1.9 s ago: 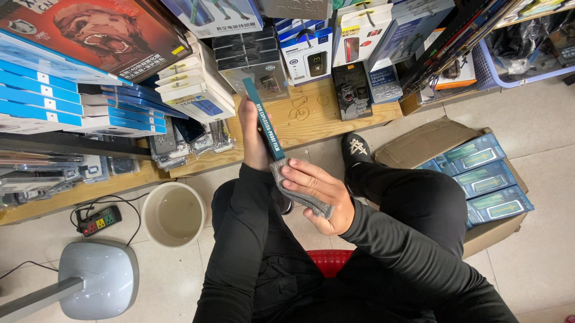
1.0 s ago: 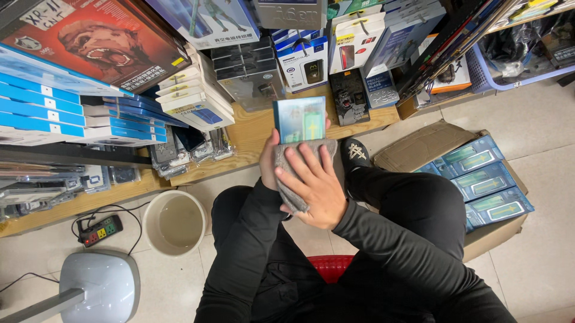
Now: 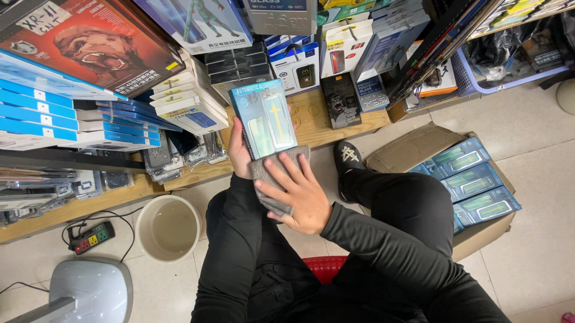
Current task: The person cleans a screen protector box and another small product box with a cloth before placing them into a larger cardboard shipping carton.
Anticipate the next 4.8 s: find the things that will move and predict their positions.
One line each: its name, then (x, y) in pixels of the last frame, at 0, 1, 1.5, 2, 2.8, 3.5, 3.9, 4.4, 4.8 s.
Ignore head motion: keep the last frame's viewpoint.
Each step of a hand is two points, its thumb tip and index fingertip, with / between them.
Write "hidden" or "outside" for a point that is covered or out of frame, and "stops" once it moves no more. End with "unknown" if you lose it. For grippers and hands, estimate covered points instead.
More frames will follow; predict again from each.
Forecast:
teal screen protector box: (268, 128) (311, 168) (264, 128) (287, 137) (280, 137) (293, 143) (252, 128) (314, 147) (271, 131)
grey cleaning cloth: (280, 179) (324, 128) (280, 180) (330, 147) (322, 141) (328, 139) (320, 174) (355, 128) (323, 154)
left hand: (240, 119)/(260, 101) (289, 133)/(317, 122) (229, 114)/(260, 99) (285, 137)/(267, 99) (266, 155)/(248, 102) (264, 126)/(268, 111) (224, 118)/(235, 117) (292, 137)/(301, 127) (239, 127)/(246, 113)
right hand: (265, 218)/(254, 183) (307, 155)/(311, 112) (269, 225)/(251, 189) (345, 151)/(334, 135) (315, 138)/(313, 119) (335, 151)/(310, 123) (341, 178)/(296, 161) (381, 116)/(347, 93) (318, 138)/(301, 135)

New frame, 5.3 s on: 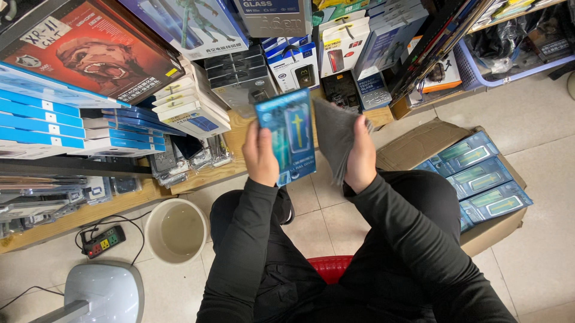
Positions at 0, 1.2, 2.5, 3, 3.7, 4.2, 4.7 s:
teal screen protector box: (287, 137) (256, 130) (232, 137) (262, 128) (265, 135) (265, 122) (317, 137)
grey cleaning cloth: (336, 136) (329, 143) (315, 163) (306, 159) (313, 151) (321, 143) (315, 146)
left hand: (263, 128)/(266, 117) (292, 150)/(267, 105) (278, 131)/(222, 108) (249, 128)/(278, 117) (252, 142)/(275, 128) (244, 126)/(264, 110) (296, 136)/(318, 131)
right hand: (351, 113)/(332, 102) (356, 117)/(327, 111) (344, 143)/(315, 137) (313, 190)/(291, 149) (312, 171)/(306, 132) (327, 169)/(305, 130) (301, 178)/(299, 135)

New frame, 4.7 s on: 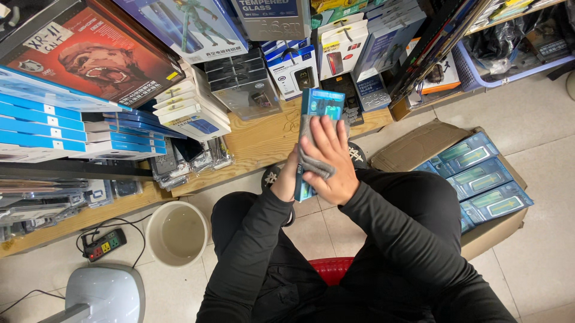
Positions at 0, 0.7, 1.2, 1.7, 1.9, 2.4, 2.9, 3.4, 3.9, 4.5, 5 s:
teal screen protector box: (317, 139) (313, 141) (315, 137) (310, 144) (281, 125) (299, 134) (311, 136) (301, 134) (282, 135) (307, 144) (281, 127)
grey cleaning cloth: (314, 148) (356, 112) (308, 148) (341, 103) (329, 104) (302, 142) (343, 105) (336, 115) (288, 160) (351, 103) (288, 147)
left hand: (296, 137)/(318, 133) (300, 148)/(317, 127) (293, 143)/(308, 131) (305, 153)/(310, 120) (265, 121)/(266, 107) (293, 131)/(288, 112) (304, 141)/(298, 115) (287, 131)/(293, 109) (277, 124)/(273, 106) (297, 139)/(307, 120) (255, 112)/(288, 104)
right hand: (301, 180)/(299, 137) (362, 116)/(340, 86) (297, 177)/(294, 138) (364, 95)/(355, 90) (334, 103)/(330, 86) (311, 171)/(295, 133) (346, 108)/(335, 84) (354, 110)/(349, 102) (297, 187)/(279, 155) (371, 107)/(359, 94) (276, 187)/(263, 150)

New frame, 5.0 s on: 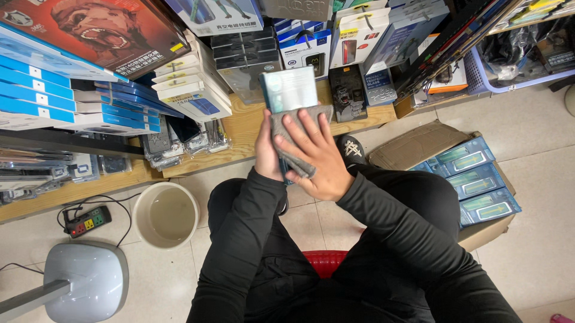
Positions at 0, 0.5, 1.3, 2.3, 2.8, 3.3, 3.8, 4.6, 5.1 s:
teal screen protector box: (294, 115) (270, 110) (315, 151) (243, 115) (261, 117) (257, 122) (249, 121) (248, 120) (286, 113)
grey cleaning cloth: (300, 136) (283, 161) (341, 116) (297, 168) (288, 154) (285, 152) (288, 158) (312, 141) (293, 151)
left hand: (268, 96)/(303, 90) (237, 103)/(283, 95) (302, 133)/(310, 107) (210, 104)/(236, 89) (219, 110)/(244, 95) (222, 117)/(251, 106) (218, 126)/(230, 112) (212, 113)/(235, 94) (259, 108)/(299, 102)
right hand: (285, 178)/(274, 137) (277, 199)/(263, 161) (339, 159)/(328, 103) (320, 188)/(281, 162) (288, 192)/(273, 146) (279, 188)/(270, 148) (286, 206)/(275, 153) (330, 132)/(314, 126) (279, 190)/(268, 149)

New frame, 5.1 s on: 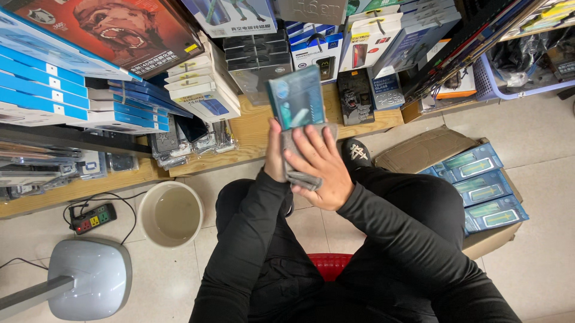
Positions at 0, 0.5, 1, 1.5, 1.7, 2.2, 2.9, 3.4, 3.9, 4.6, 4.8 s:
teal screen protector box: (299, 117) (348, 164) (339, 140) (298, 125) (237, 115) (236, 123) (315, 137) (305, 120) (312, 135) (301, 138) (301, 140)
grey cleaning cloth: (305, 154) (374, 111) (369, 146) (361, 116) (350, 118) (323, 57) (323, 51) stops
left hand: (273, 112)/(312, 107) (351, 159)/(370, 130) (341, 158)/(344, 122) (292, 139)/(297, 98) (217, 120)/(226, 94) (210, 131)/(225, 101) (285, 127)/(306, 116) (326, 140)/(277, 85) (324, 157)/(316, 98) (319, 159)/(331, 106) (319, 160)/(336, 111)
right hand: (291, 193)/(281, 152) (381, 125)/(375, 78) (399, 173)/(349, 124) (383, 95)/(369, 96) (361, 94)/(354, 96) (342, 47)/(339, 47) (338, 98)/(334, 83) (326, 132)/(326, 116) (336, 135)/(334, 130) (343, 137)/(337, 124) (342, 140)/(338, 130)

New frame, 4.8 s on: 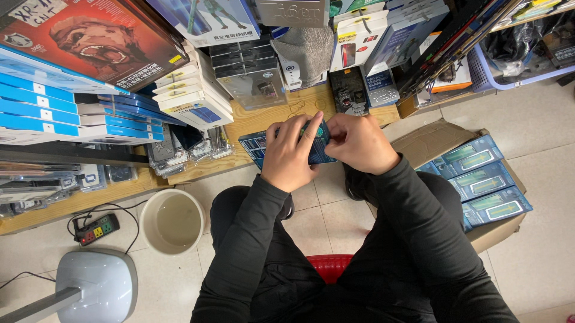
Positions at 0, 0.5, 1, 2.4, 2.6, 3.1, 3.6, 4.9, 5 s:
teal screen protector box: (289, 144) (298, 139) (301, 134) (296, 126) (294, 129) (293, 129) (290, 126) (286, 141) (287, 140)
teal applicator tray in clear plastic wrap: hidden hidden hidden (300, 123) (298, 126) (297, 122) (302, 119) (340, 103) (349, 97)
left hand: (311, 163)/(322, 114) (312, 158)/(300, 102) (314, 147)/(283, 107) (307, 145)/(270, 101) (311, 144)/(265, 104) (307, 140)/(287, 125) (308, 139)/(295, 124) (308, 153)/(298, 99) (308, 153)/(298, 100)
right hand: (331, 142)/(326, 132) (325, 142)/(319, 122) (318, 143)/(318, 133) (309, 144)/(326, 149) (306, 149)/(325, 159) (325, 141)/(307, 137) (318, 140)/(309, 134) (368, 89)/(380, 75) (385, 77)/(400, 65)

